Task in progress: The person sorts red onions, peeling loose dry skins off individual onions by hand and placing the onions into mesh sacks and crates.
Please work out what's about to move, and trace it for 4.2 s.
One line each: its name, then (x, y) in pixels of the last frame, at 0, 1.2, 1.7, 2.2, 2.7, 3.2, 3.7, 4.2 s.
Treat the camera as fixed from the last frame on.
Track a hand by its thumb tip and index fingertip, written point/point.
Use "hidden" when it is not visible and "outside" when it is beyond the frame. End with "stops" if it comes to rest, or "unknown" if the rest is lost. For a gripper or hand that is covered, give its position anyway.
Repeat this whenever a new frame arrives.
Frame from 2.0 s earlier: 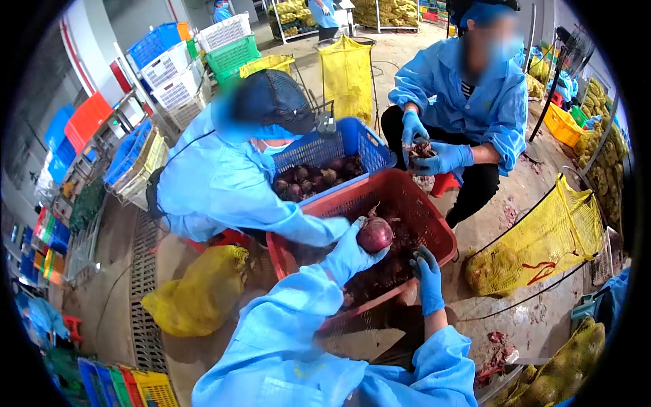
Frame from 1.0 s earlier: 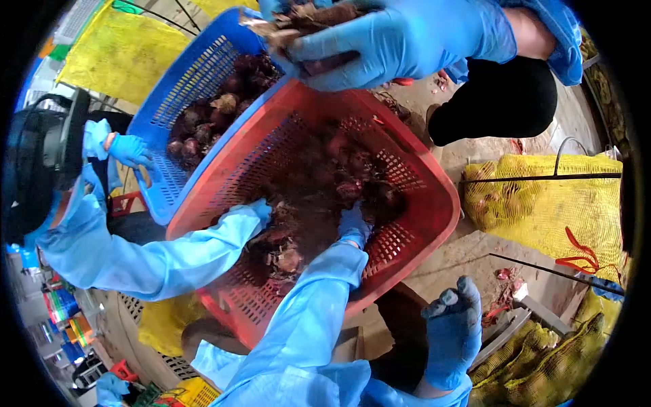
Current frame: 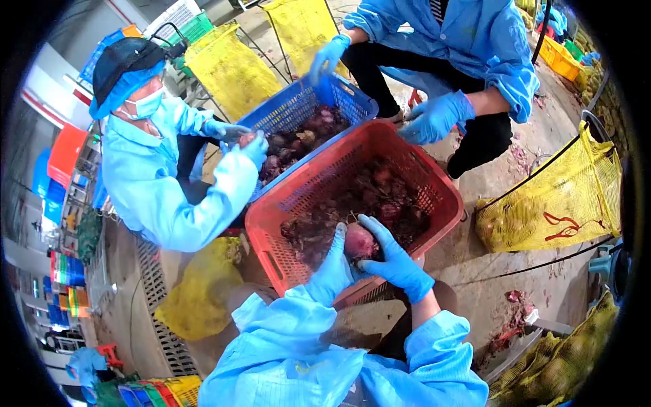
small red onion: hidden hidden (391, 246) (288, 120) hidden hidden hidden hidden
large red onion: hidden hidden hidden hidden hidden hidden (362, 233) (339, 246)
left hand: (336, 224)/(366, 230) (384, 258)/(383, 249) (392, 239)/(396, 239) (279, 138)/(299, 136) (389, 175)/(389, 169) (390, 202)/(386, 185) (366, 253)/(359, 221) (337, 246)/(328, 224)
right hand: (366, 263)/(366, 220) (461, 226)/(453, 212) (457, 225)/(446, 215) (451, 225)/(443, 213) (459, 227)/(452, 222) (453, 228)/(445, 221) (389, 236)/(388, 219) (348, 255)/(354, 222)

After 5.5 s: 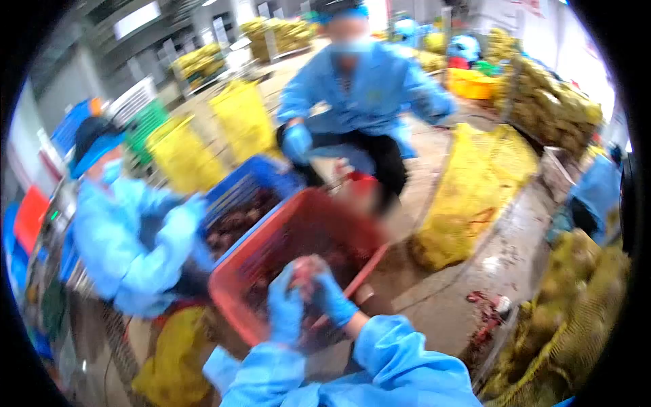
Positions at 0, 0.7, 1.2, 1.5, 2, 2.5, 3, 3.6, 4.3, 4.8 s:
red plastic crate: (297, 263) (298, 275) (291, 274) (290, 277) (305, 277) (286, 263) (281, 265) (265, 273) (281, 282) (292, 272)
large red onion: (308, 274) (502, 159) hidden hidden hidden hidden hidden hidden hidden hidden
small pale red onion: hidden hidden hidden hidden hidden (353, 255) (287, 260) (271, 293) hidden hidden
left hand: (302, 279)/(299, 264) (295, 332)/(286, 318) (300, 332)/(295, 330) (298, 327)/(296, 326) (252, 299)/(241, 287) (240, 300)/(220, 287) (240, 302)/(218, 292) (266, 295)/(259, 281) (235, 315)/(234, 312) (253, 287)/(244, 279)
right hand: (315, 274)/(308, 260) (506, 145)/(510, 133) (345, 293)/(339, 282) (344, 283)/(343, 278) (362, 245)/(358, 242) (360, 268)/(364, 262) (293, 248)/(283, 256) (287, 281)/(270, 290) (308, 248)/(310, 238) (303, 279)/(298, 270)

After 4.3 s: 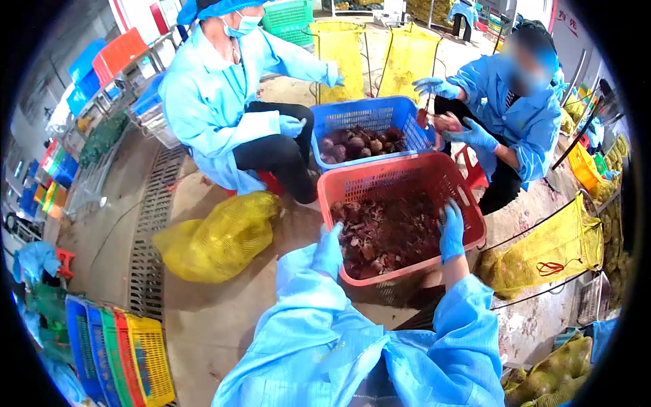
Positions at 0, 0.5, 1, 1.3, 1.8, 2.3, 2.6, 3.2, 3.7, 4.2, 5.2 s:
dark red onion: hidden hidden hidden hidden (356, 257) (382, 214) (388, 211) (397, 205) (419, 211) (495, 222) hidden
left hand: (340, 225)/(334, 221) (361, 207)/(356, 195) (357, 214)/(348, 202) (350, 238)/(346, 226) (367, 257)/(352, 251) (388, 222)/(377, 204) (385, 218)/(373, 194) (382, 198)/(384, 190) (369, 202)/(369, 193) (361, 222)/(355, 211) (341, 227)/(340, 223)
right hand: (448, 206)/(449, 197) (411, 227)/(410, 217) (377, 210)/(384, 205) (365, 247)/(367, 237) (374, 272)/(375, 270) (381, 218)/(383, 207) (384, 218)/(392, 206) (382, 216)/(402, 192) (425, 213)/(411, 205) (510, 229)/(500, 210) (411, 254)/(408, 248)

